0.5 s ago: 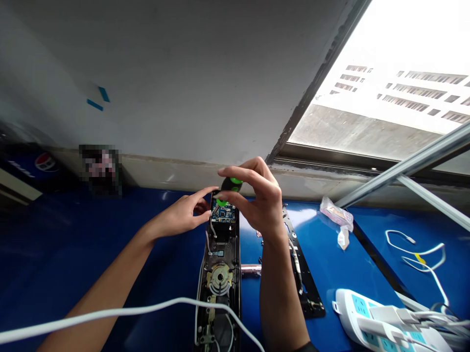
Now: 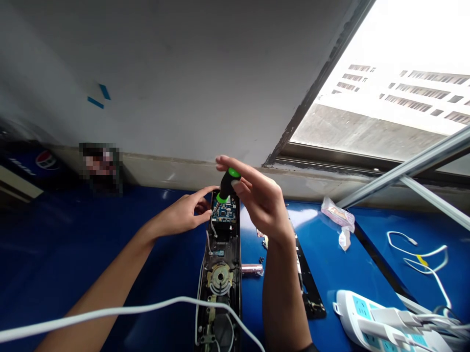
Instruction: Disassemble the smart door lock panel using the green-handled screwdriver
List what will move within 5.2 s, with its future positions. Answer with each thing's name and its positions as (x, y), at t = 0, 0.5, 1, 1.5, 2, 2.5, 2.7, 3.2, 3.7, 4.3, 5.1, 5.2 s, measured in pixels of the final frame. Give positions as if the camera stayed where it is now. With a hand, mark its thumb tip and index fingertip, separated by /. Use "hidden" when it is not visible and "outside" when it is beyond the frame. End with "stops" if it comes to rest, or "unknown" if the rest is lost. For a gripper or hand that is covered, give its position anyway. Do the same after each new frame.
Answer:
green-handled screwdriver: (226, 187) (221, 193) (241, 180) (253, 187) (251, 187) (249, 204) (252, 210) (253, 261) stops
smart door lock panel body: (220, 273) (221, 272) (220, 269) (218, 258) (215, 251) (216, 254) (216, 253) (217, 254) (221, 255) stops
left hand: (215, 212)/(221, 190) (214, 212)/(219, 194) (214, 211)/(219, 188) (211, 205)/(211, 181) (210, 194)/(209, 175) (223, 236)/(224, 205) (219, 255)/(226, 221) (228, 250)/(229, 222) (233, 248)/(230, 221) (212, 230)/(201, 236) (222, 218)/(213, 216) (220, 217)/(212, 216)
right hand: (235, 185)/(221, 160) (223, 200)/(207, 179) (239, 184)/(234, 158) (248, 187)/(245, 164) (247, 186)/(244, 167) (246, 206)/(242, 196) (248, 211)/(251, 203) (252, 258)/(249, 245) (247, 255)/(248, 248) (240, 215)/(255, 232) (227, 211)/(230, 218) (222, 206)/(222, 210)

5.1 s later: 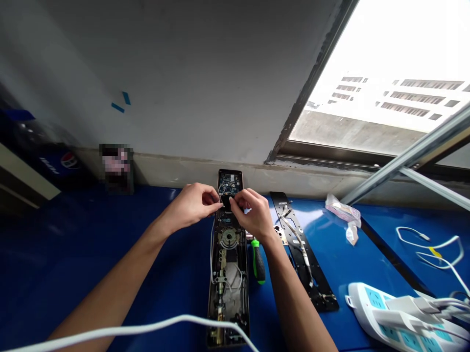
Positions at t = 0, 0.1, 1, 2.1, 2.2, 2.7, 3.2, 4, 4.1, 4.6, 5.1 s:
small orange circuit module: (266, 225) (266, 225) (266, 225) (261, 193) (257, 187) (226, 198) (224, 199) (225, 199) (225, 199) (227, 201) (230, 203)
left hand: (228, 205)/(220, 205) (226, 204)/(218, 206) (253, 223)/(257, 220) (241, 207)/(243, 203) (233, 200)/(235, 196) (222, 202)/(223, 202) (221, 199)/(222, 197) (223, 198)/(222, 198) (222, 199)/(222, 198) (240, 212)/(243, 210) unknown
right hand: (233, 200)/(235, 207) (227, 195)/(228, 200) (269, 216)/(264, 211) (258, 198)/(256, 190) (253, 191)/(252, 187) (233, 204)/(229, 201) (232, 203)/(228, 202) (231, 205)/(232, 204) (231, 205)/(234, 202) (247, 202)/(254, 201) (304, 235)/(308, 241)

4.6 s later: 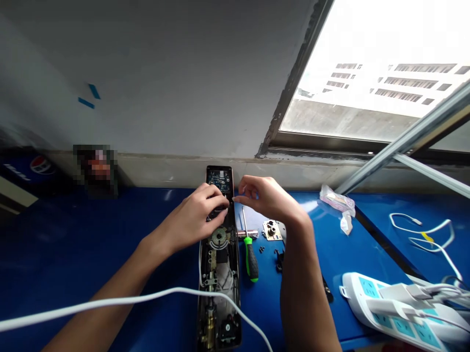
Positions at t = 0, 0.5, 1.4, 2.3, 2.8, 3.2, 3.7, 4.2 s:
right hand: (236, 200)/(243, 198) (296, 230)/(301, 236) (248, 210)/(245, 208) (222, 209)/(225, 216) (220, 212)/(230, 215) (218, 190)/(225, 198) (200, 206)/(207, 198) (208, 192)/(206, 187)

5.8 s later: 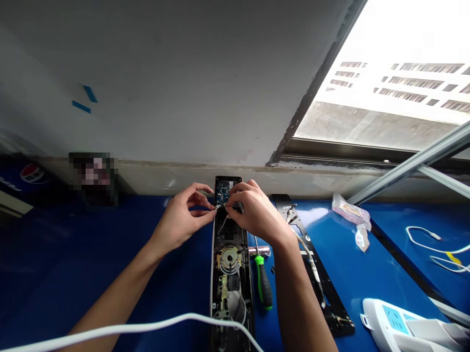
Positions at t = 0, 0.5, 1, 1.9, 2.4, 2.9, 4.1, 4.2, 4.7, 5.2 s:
left hand: (221, 211)/(213, 194) (219, 212)/(212, 198) (218, 214)/(210, 195) (219, 216)/(211, 195) (219, 216)/(211, 195) (219, 217)/(211, 195) (223, 235)/(216, 203) (222, 246)/(215, 209) (222, 293)/(210, 251) (222, 290)/(210, 248)
right hand: (230, 208)/(227, 213) (224, 207)/(217, 209) (222, 206)/(215, 209) (223, 206)/(213, 207) (224, 207)/(213, 205) (224, 209)/(215, 207) (228, 230)/(216, 226) (230, 248)/(221, 248) (253, 335)/(234, 340) (256, 332)/(242, 345)

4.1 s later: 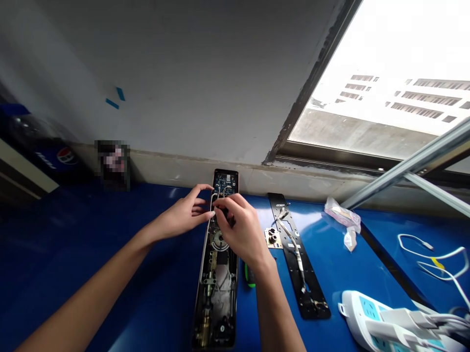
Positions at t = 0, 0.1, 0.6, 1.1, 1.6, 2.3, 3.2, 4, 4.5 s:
left hand: (216, 215)/(214, 190) (214, 224)/(212, 195) (211, 261)/(204, 229) (211, 259)/(204, 226) (211, 254)/(207, 226) (236, 187)/(239, 185) (231, 182)/(234, 180) stops
right hand: (220, 209)/(211, 206) (220, 224)/(213, 224) (234, 300)/(217, 302) (237, 298)/(224, 308) (238, 289)/(222, 299) (231, 213)/(233, 209) (239, 199)/(236, 198) (239, 195)/(239, 193) (239, 192)/(238, 189)

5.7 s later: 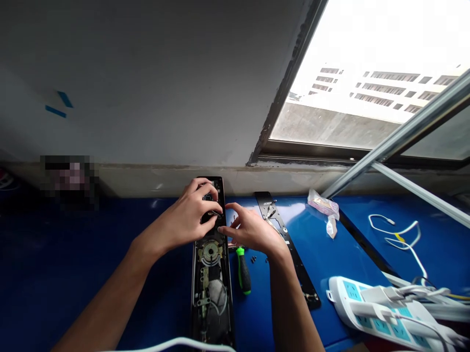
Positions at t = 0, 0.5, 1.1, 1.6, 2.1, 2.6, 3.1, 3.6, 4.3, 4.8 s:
left hand: (217, 216)/(223, 218) (213, 251)/(228, 256) (213, 258)/(226, 258) (208, 249)/(213, 246) (209, 237)/(211, 239) (197, 212)/(197, 214) (206, 223)/(197, 212) (204, 219)/(195, 213) (203, 215)/(190, 210) (204, 213)/(192, 204)
right hand: (222, 229)/(222, 211) (229, 281)/(225, 237) (230, 295)/(224, 251) (230, 271)/(226, 230) (231, 255)/(226, 213) (221, 219)/(216, 222) (213, 210)/(211, 210) (212, 212)/(210, 213) (206, 200)/(200, 200) (204, 196)/(201, 197)

